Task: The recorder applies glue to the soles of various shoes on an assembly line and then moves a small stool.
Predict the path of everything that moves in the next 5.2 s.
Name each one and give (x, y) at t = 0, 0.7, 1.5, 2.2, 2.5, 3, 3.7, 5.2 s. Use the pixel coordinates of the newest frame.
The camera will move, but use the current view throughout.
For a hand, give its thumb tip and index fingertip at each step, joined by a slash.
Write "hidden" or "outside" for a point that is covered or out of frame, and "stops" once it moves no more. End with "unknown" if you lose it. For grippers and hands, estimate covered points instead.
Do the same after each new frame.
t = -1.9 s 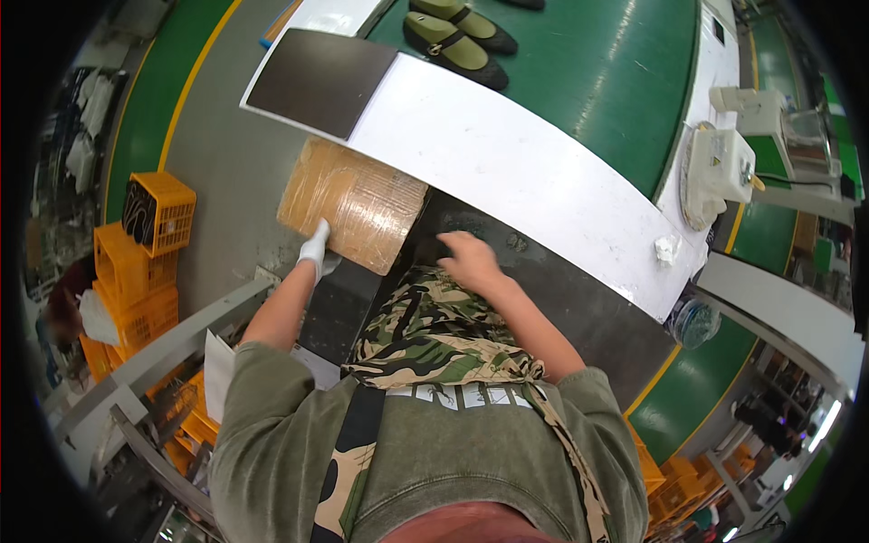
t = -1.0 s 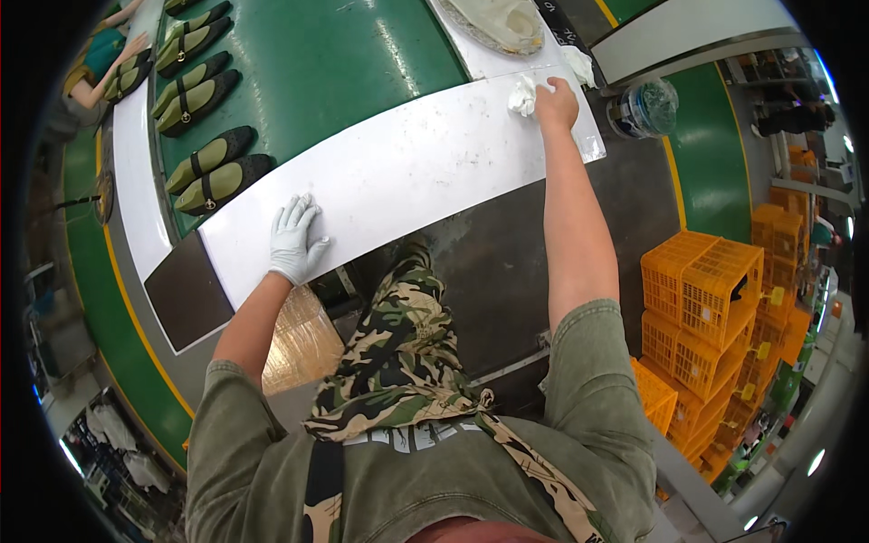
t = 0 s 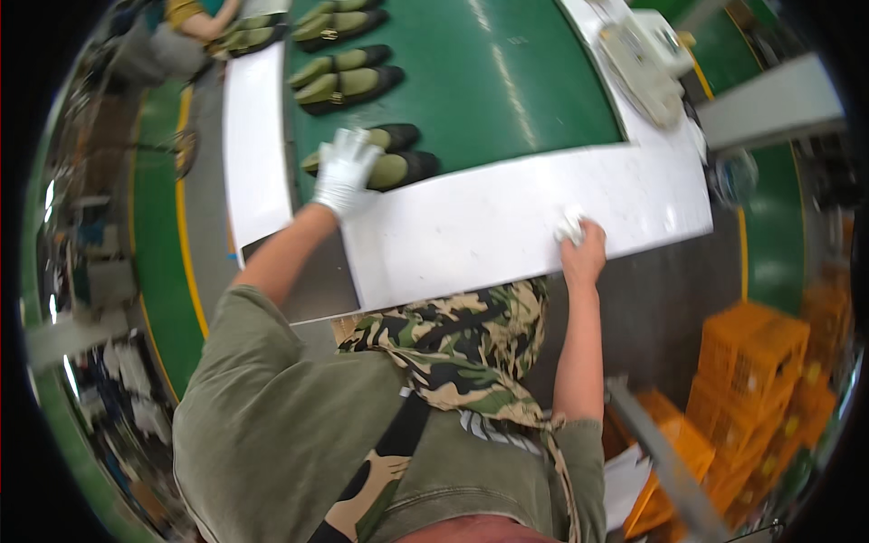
white glue dispenser on a round tray: (646, 65) (646, 65) (640, 71) (639, 102) (637, 127) (638, 137) (628, 161) (617, 170)
black buckle shoe on a green last: (384, 170) (372, 135) stops
black buckle shoe on a green last: (383, 138) (355, 115) stops
left hand: (372, 189)/(375, 151) (437, 164)/(447, 131) (497, 191)/(498, 159) (502, 187)/(501, 155) (504, 182)/(503, 151) (506, 180)/(503, 149) (506, 174)/(505, 146) (470, 211)/(480, 184)
right hand: (570, 237)/(581, 220) (629, 201)/(637, 197) (664, 129)/(665, 130) (651, 168)/(648, 172) (633, 194)/(635, 197) (621, 210)/(620, 213) (603, 224)/(598, 229) (592, 248)/(593, 251)

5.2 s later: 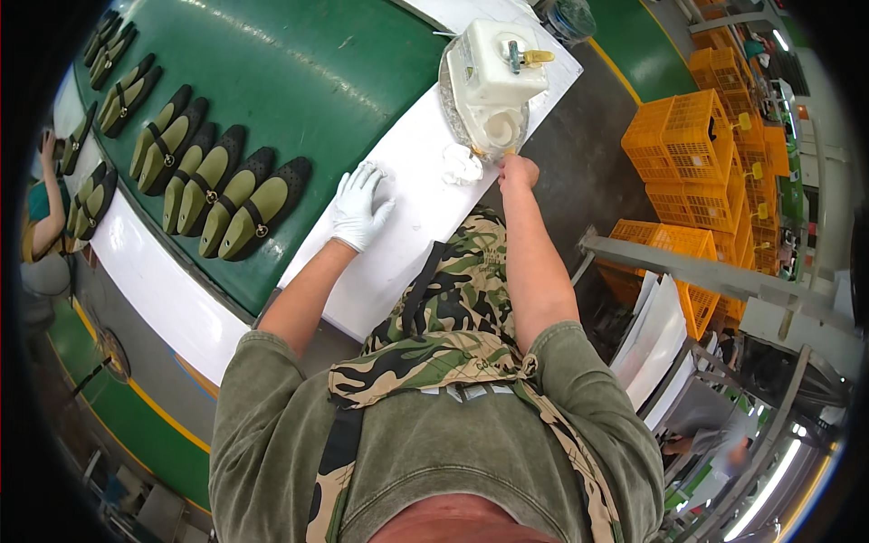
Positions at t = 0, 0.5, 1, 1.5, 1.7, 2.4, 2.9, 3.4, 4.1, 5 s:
yellow-handled glue applicator: (527, 57) (527, 57) (548, 63) (569, 127) (547, 146) (529, 142) (544, 163) (673, 297) (716, 419) (647, 383)
black buckle shoe on a green last: (265, 208) (265, 208) (265, 208) (265, 208) (283, 205) (280, 223) (321, 148) (524, 214) (598, 272) (588, 276)
left hand: (389, 202)/(381, 174) (377, 236)/(377, 202) (384, 236)/(383, 202) (368, 238)/(369, 206) (288, 219)/(279, 184) (284, 251)/(257, 218) (312, 152)/(326, 132) (565, 193)/(587, 190) (585, 309)/(616, 279) (605, 273)/(605, 269)
right hand: (503, 159)/(505, 161) (535, 149)/(537, 146) (551, 62)/(564, 67) (557, 113)/(563, 115) (532, 137)/(533, 132) (517, 136)/(513, 133) (541, 153)/(542, 154) (624, 237)/(631, 240) (672, 323)/(675, 317) (608, 353)/(618, 356)

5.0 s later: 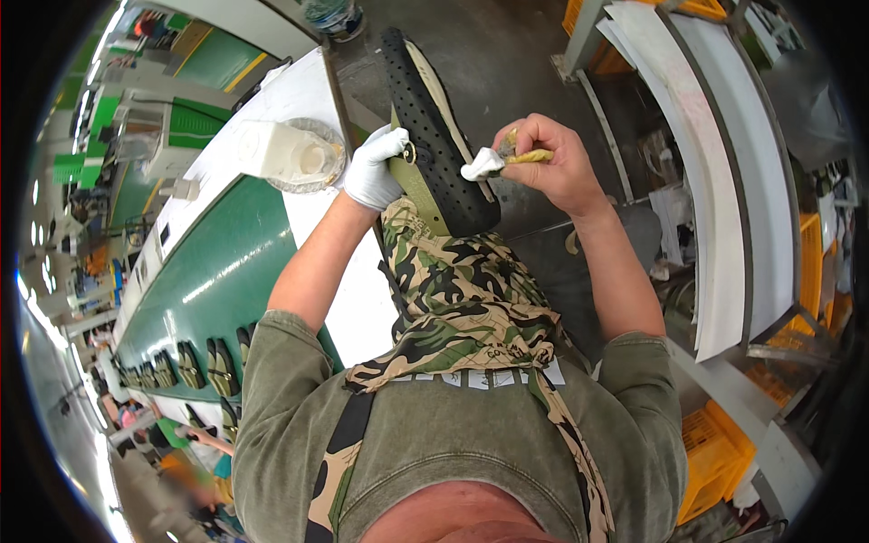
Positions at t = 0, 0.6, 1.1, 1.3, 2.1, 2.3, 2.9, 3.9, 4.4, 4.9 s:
yellow-handled glue applicator: (500, 162) (550, 151) (589, 156) (595, 148) (601, 143) (595, 157) (499, 89) (310, 160) (338, 165) (406, 176)
black buckle shoe on a green last: (437, 141) (461, 97) (692, 25) (714, 37) (704, 36) stops
black buckle shoe on a green last: (301, 344) (301, 344) (301, 344) (301, 344) (301, 344) (301, 344) (298, 329) (324, 205) (343, 211) (360, 187)
left hand: (406, 136)/(430, 121) (467, 116)/(461, 78) (705, 44)/(680, 11) (726, 43)/(707, 11) (387, 125)/(377, 93) (252, 304)/(246, 314) (298, 337)/(296, 332) (361, 245)/(330, 194) (332, 243)/(349, 170) (334, 196)/(358, 143)
right hand: (506, 171)/(528, 155) (547, 154)/(557, 150) (591, 152)/(595, 157) (595, 146)/(599, 151) (609, 140)/(606, 141) (603, 149)/(601, 153) (502, 82)/(502, 81) (306, 158)/(315, 146) (340, 166)/(353, 146) (410, 188)/(425, 167)

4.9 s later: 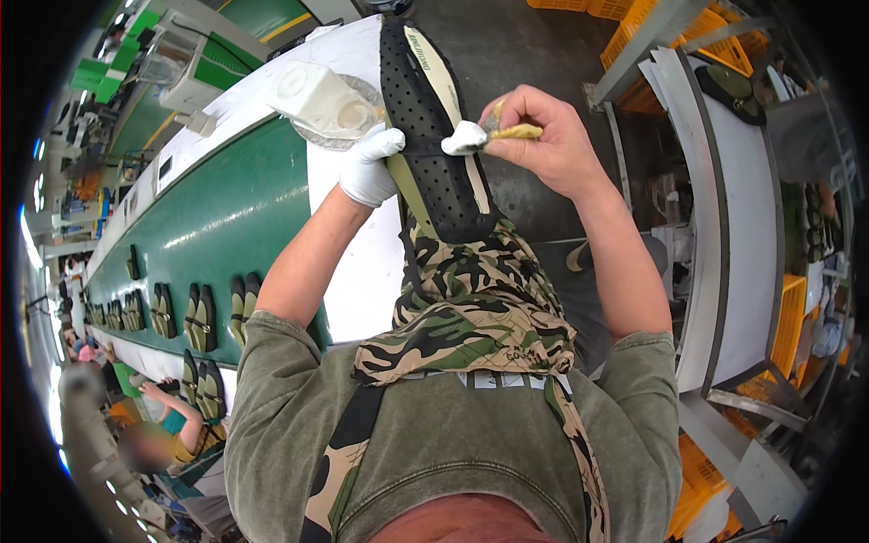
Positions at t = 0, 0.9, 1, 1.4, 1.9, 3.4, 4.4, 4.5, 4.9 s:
yellow-handled glue applicator: (487, 134) (592, 171) (582, 176) (591, 169) (603, 169) (388, 106) (387, 92) (414, 84) (430, 94)
black buckle shoe on a green last: (432, 136) (725, 87) (752, 114) (741, 157) (746, 123) stops
black buckle shoe on a green last: (282, 315) (282, 315) (282, 315) (282, 315) (282, 315) (291, 308) (324, 181) (338, 170) (386, 148)
left hand: (404, 136)/(431, 98) (725, 77)/(705, 64) (762, 108)/(744, 94) (757, 153)/(743, 139) (409, 134)/(407, 100) (296, 320)/(277, 316) (347, 175)/(330, 137) (371, 159)/(366, 118) (409, 149)/(403, 105)
right hand: (488, 146)/(507, 131) (589, 175)/(598, 176) (579, 177)/(588, 178) (587, 172)/(594, 173) (604, 165)/(605, 163) (386, 103)/(390, 97) (386, 90)/(397, 80) (411, 84)/(425, 76) (428, 91)/(443, 82)

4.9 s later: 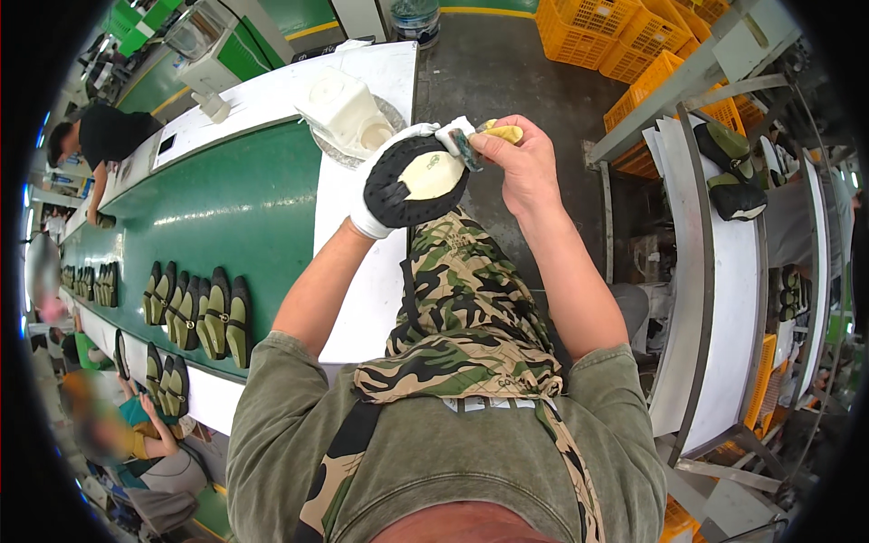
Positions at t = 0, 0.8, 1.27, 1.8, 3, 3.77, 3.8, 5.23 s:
yellow-handled glue applicator: (477, 140) (551, 114) (561, 213) (599, 233) (589, 228) (581, 226) (581, 226) (592, 223)
black buckle shoe on a green last: (417, 181) (499, 210) (533, 202) (571, 181) (762, 203) (770, 214) (769, 210) hidden
left hand: (441, 186)/(444, 143) (469, 224)/(493, 190) (484, 174)/(505, 164) (504, 151)/(509, 143) (779, 189)/(779, 175) (760, 194)/(766, 181) (759, 190)/(764, 176) (436, 108)/(425, 77)
right hand: (476, 136)/(490, 131) (553, 124)/(568, 120) (562, 225)/(578, 214) (593, 247)/(610, 240) (588, 230)/(595, 231) (582, 228)/(587, 228) (582, 229)/(587, 228) (599, 225)/(597, 224)

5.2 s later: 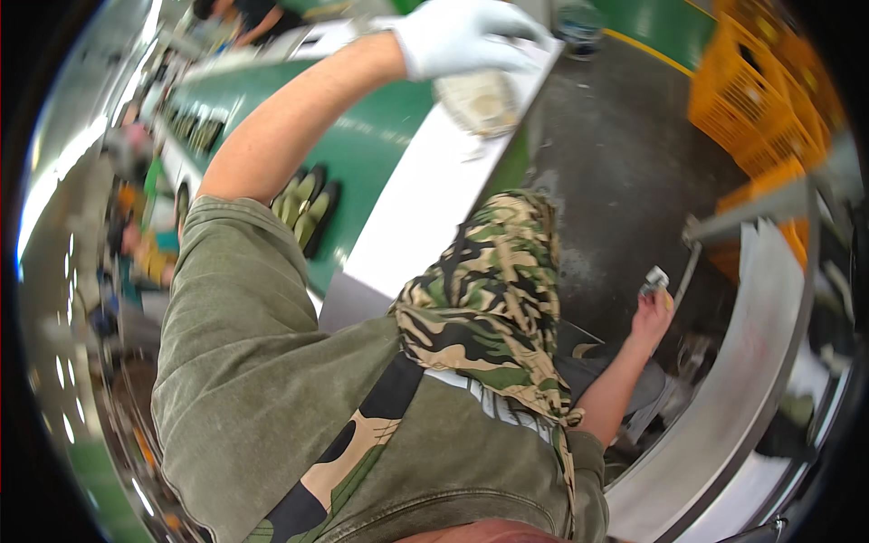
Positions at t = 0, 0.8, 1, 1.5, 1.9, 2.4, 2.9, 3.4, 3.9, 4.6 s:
yellow-handled glue applicator: (656, 285) (528, 133) (481, 130) (533, 161) (545, 137) (619, 106) (638, 201) (639, 266) (644, 307) (637, 299)
black buckle shoe on a green last: (318, 217) (316, 188) (326, 173) (418, 155) (490, 148) (553, 171) (590, 197) (627, 215) (688, 260) hidden
left hand: (526, 77)/(530, 50) (313, 200)/(324, 192) (320, 193)/(340, 168) (455, 207)/(461, 142) (507, 208)/(512, 150) (531, 223)/(551, 172) (567, 185)/(596, 194) (605, 188)/(622, 203) (629, 198)/(648, 196) unknown
right hand: (661, 290)/(660, 289) (534, 128)/(542, 130) (479, 127)/(487, 127) (532, 154)/(542, 158) (547, 129)/(558, 134) (623, 103)/(637, 108) (634, 206)/(655, 215) (633, 273)/(651, 280) (638, 313)/(655, 318) (636, 300)/(642, 307)

